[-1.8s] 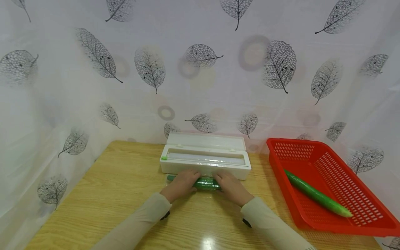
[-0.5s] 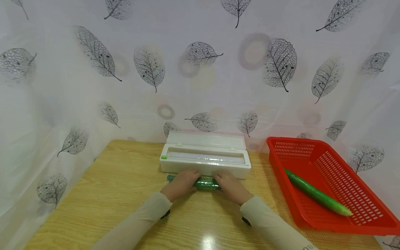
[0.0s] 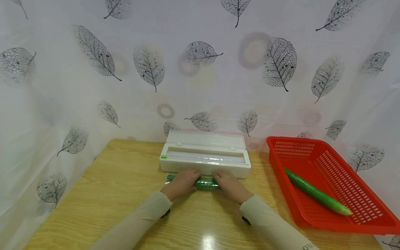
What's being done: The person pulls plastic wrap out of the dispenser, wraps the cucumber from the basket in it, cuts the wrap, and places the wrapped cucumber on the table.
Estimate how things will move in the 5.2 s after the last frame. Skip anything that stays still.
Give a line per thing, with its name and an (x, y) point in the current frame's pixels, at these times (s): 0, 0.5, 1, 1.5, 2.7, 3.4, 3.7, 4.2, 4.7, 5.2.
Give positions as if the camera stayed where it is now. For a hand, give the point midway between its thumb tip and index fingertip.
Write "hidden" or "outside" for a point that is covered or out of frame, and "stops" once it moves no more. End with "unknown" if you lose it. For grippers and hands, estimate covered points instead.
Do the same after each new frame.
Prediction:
left hand: (199, 184) (198, 185) (198, 185) (197, 185) (198, 183) (199, 182) (197, 179) (197, 179) (198, 179) (195, 175)

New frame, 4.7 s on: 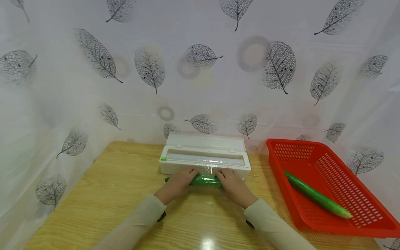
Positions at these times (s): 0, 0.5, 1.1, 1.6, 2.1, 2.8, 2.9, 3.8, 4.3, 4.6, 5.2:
left hand: (197, 180) (194, 176) (191, 179) (186, 174) (186, 176) stops

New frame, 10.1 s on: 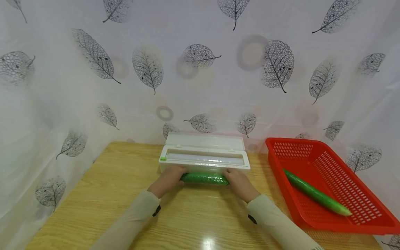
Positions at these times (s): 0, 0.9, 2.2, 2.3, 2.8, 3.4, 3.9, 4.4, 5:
green cucumber: (203, 178) (202, 182) (202, 186) (202, 186) (201, 187) (200, 186) (194, 182) stops
clear plastic wrap: (204, 170) (204, 172) (204, 174) (204, 174) (203, 174) (203, 174) (220, 172) stops
left hand: (186, 180) (185, 181) (185, 185) (185, 185) (183, 185) (176, 182) (164, 162) (168, 161) (168, 161)
right hand: (225, 180) (223, 181) (223, 182) (223, 183) (222, 187) (217, 185) (196, 168) (167, 158) (164, 161)

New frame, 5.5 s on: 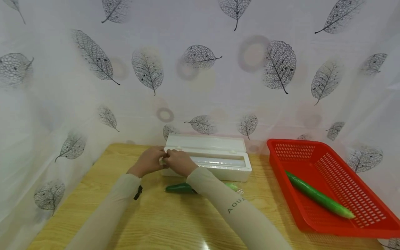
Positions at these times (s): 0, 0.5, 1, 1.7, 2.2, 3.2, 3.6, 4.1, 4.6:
small green slide cutter: (165, 160) (165, 160) (165, 161) (175, 161) (192, 162) (195, 162) (195, 162) (200, 162) (205, 163)
left hand: (168, 163) (168, 163) (167, 164) (167, 165) (167, 166) (184, 163) stops
right hand: (164, 164) (163, 163) (164, 163) (175, 163) (191, 164) (194, 164) (195, 165) (201, 165) (203, 166)

